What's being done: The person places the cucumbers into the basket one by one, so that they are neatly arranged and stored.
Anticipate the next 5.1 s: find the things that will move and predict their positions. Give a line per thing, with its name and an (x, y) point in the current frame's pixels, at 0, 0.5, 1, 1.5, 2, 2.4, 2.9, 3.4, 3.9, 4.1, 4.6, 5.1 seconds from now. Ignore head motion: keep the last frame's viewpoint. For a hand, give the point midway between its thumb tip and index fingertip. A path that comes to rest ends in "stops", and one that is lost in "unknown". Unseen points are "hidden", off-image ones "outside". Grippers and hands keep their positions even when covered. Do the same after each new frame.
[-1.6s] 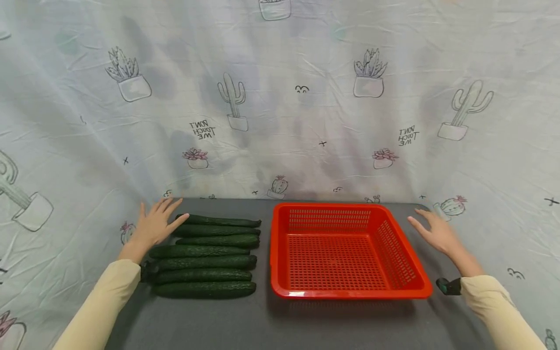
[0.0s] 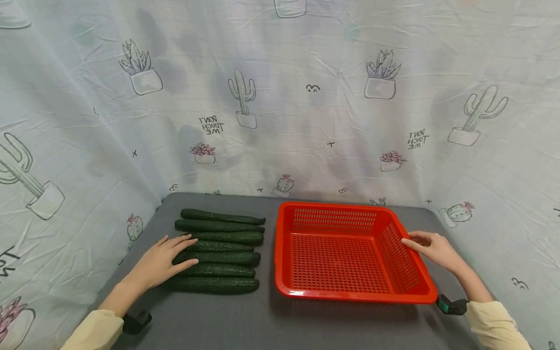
green cucumber: (208, 285) (208, 285) (208, 285) (208, 285) (208, 285) (206, 283) (204, 284) (204, 274) (208, 265) (208, 262) (216, 254) (226, 243)
left hand: (192, 253) (197, 266) (206, 279) (206, 289) (203, 290) (202, 290) (201, 288) (199, 280) (203, 269) (206, 268) (218, 260) (228, 248)

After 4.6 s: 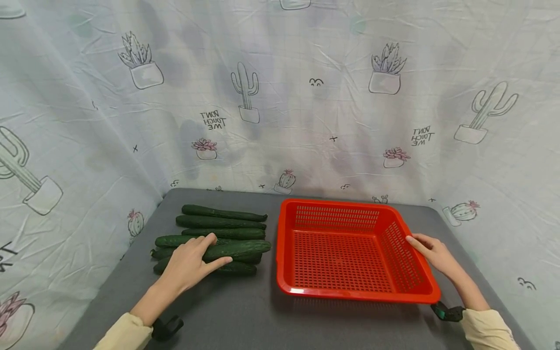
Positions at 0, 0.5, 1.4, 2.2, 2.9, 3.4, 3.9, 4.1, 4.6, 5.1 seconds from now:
green cucumber: (217, 251) (227, 239) (252, 231) (269, 227) (291, 217) (306, 216) (319, 213) (325, 216) (330, 217) (338, 222)
left hand: (219, 256) (229, 245) (255, 236) (271, 232) (296, 218) (313, 216) (323, 215) (329, 216) (336, 216) (343, 222)

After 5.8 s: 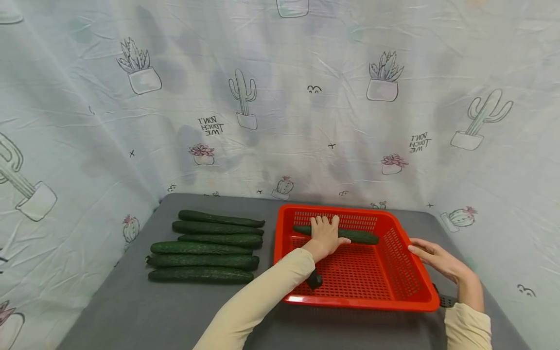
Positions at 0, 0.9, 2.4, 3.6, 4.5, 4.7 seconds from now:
green cucumber: (336, 234) (332, 241) stops
left hand: (342, 235) (337, 243) (338, 240) (338, 222) (316, 216) (306, 219)

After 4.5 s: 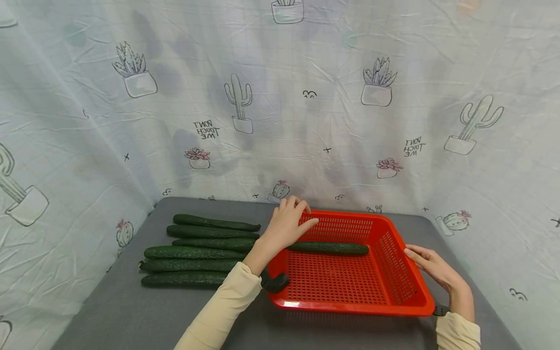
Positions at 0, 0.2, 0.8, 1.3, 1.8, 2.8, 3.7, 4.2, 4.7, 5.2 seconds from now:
left hand: (311, 220) (301, 222) (274, 232) (262, 241) (248, 250) (219, 274) (199, 285) (198, 287) (196, 280) (202, 275)

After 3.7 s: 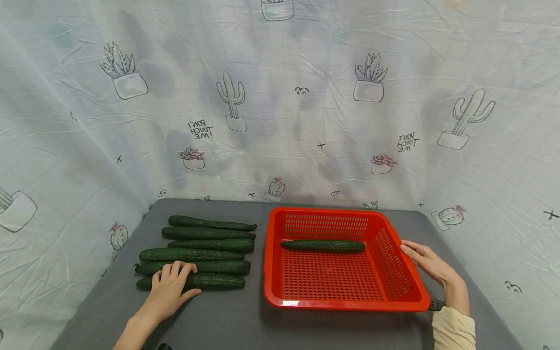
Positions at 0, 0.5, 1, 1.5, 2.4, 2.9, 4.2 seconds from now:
green cucumber: (191, 282) (189, 285) (187, 282) (191, 275) (211, 248) (230, 241) (280, 228)
left hand: (195, 286) (194, 288) (191, 282) (197, 277) (219, 250) (242, 243) (288, 230)

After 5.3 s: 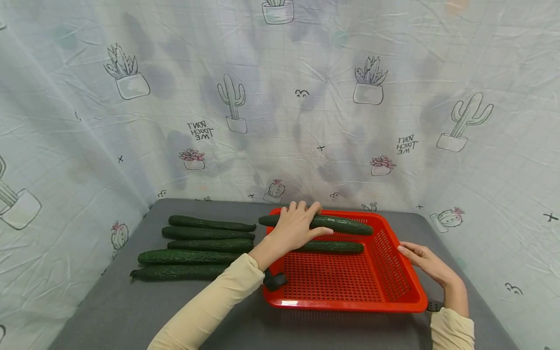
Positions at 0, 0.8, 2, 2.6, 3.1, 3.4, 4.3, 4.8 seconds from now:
green cucumber: (316, 223) (333, 226) (326, 245) (325, 246) (324, 249) (324, 255) stops
left hand: (325, 223) (342, 225) (335, 244) (332, 246) (332, 250) (330, 253) (328, 247) (331, 241)

